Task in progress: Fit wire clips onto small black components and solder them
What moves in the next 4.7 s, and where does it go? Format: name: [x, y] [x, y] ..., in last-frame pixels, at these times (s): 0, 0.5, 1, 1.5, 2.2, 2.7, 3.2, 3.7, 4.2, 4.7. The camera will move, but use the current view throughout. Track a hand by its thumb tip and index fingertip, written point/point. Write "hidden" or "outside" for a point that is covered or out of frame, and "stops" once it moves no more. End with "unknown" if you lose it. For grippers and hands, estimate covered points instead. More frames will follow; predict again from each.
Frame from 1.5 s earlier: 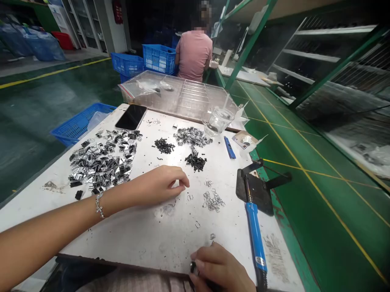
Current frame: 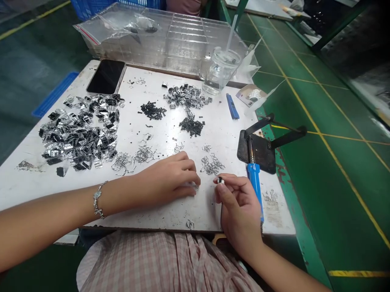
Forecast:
small black and silver component: [220, 180] [212, 176] [205, 179] [206, 184] [206, 183] [206, 184] [206, 184] [206, 184] stops
left hand: [197, 191]/[198, 186] [200, 183]/[196, 181] [201, 182]/[194, 178] [204, 183]/[205, 180] [206, 180]/[206, 180] [207, 182]/[206, 182] [206, 184]/[207, 181] [201, 184]/[208, 183] [197, 186]/[199, 186] [198, 187]/[200, 188]
right hand: [221, 183]/[225, 180] [211, 181]/[217, 172] [210, 184]/[210, 175] [206, 188]/[208, 179] [207, 188]/[212, 180] [207, 188]/[212, 182] [208, 188]/[212, 181] [208, 187]/[213, 181] [206, 189]/[207, 183] [207, 189]/[207, 181]

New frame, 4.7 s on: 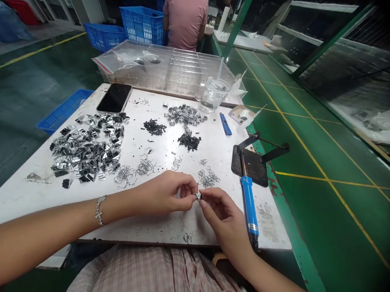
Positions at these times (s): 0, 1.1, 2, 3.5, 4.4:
left hand: [193, 199]/[196, 200] [192, 201]/[193, 203] [192, 204]/[188, 201] [189, 201]/[197, 199] [192, 205]/[190, 207]
right hand: [202, 201]/[202, 193] [202, 201]/[201, 195] [201, 200]/[201, 196] [197, 210]/[198, 205] [205, 207]/[201, 204]

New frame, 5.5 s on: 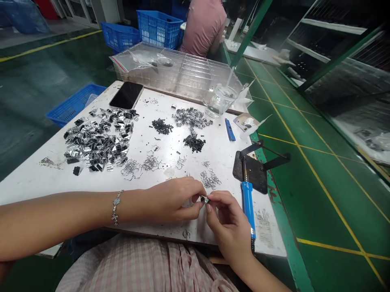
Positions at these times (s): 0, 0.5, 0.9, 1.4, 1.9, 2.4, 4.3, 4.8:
small black and silver component: [204, 200] [202, 198] [202, 199] [203, 197] [203, 199] [207, 194] [199, 173] [199, 174]
blue-handled soldering iron: [247, 201] [247, 201] [247, 201] [247, 201] [247, 201] [247, 201] hidden [288, 250]
left hand: [201, 206]/[203, 203] [197, 203]/[195, 205] [197, 204]/[194, 205] [198, 203]/[192, 205] [197, 203]/[196, 208] [204, 200]/[208, 197] [198, 172]/[203, 169] [198, 172]/[203, 169]
right hand: [209, 205]/[209, 199] [207, 202]/[207, 196] [205, 202]/[208, 196] [205, 202]/[208, 196] [205, 202]/[208, 198] [208, 195]/[207, 192] unknown

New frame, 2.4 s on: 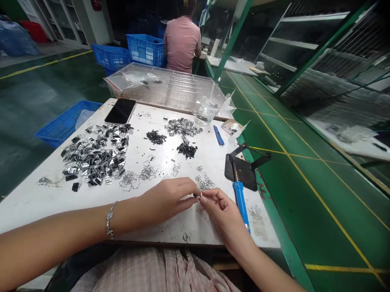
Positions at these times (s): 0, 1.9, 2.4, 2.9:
small black and silver component: [200, 195] [192, 177] stops
blue-handled soldering iron: [240, 199] hidden [264, 230] [265, 234]
left hand: [198, 200]/[202, 198] [190, 175]/[195, 172] stops

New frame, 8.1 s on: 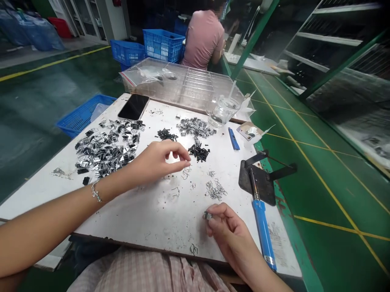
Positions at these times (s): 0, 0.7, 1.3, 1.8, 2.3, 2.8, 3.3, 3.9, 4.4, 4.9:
left hand: [190, 165]/[188, 163] [202, 203]/[199, 203] [209, 213]/[200, 212] [206, 212]/[197, 212] [198, 214]/[193, 212] [196, 216]/[192, 215] [196, 215]/[191, 214] [196, 218]/[191, 215] [197, 217]/[192, 219] [201, 214]/[195, 213]
right hand: [212, 219]/[212, 213] [212, 217]/[214, 211] [214, 219]/[219, 217] [212, 220]/[218, 218] [208, 222]/[216, 223] [205, 223]/[212, 227] [205, 222]/[212, 224] [203, 224]/[210, 226] [204, 223]/[209, 225] [211, 219]/[211, 213]

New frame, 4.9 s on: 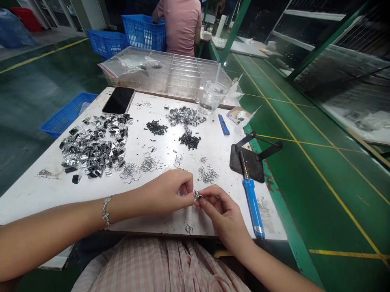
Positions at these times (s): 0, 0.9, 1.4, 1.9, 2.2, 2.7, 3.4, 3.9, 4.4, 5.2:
left hand: [193, 196]/[188, 196] [199, 194]/[195, 196] [202, 194]/[201, 194] [204, 211]/[199, 201] [202, 201]/[197, 198] [200, 191]/[198, 193] [199, 197]/[194, 194] [196, 197]/[199, 197] [193, 199]/[197, 199] [196, 193]/[204, 190]
right hand: [202, 199]/[202, 193] [201, 200]/[209, 197] [200, 201]/[201, 189] [199, 201]/[202, 199] [200, 201]/[202, 199] [202, 198]/[205, 191] [202, 200]/[205, 194] [201, 201]/[204, 195] [199, 202]/[206, 200] [204, 196]/[210, 197]

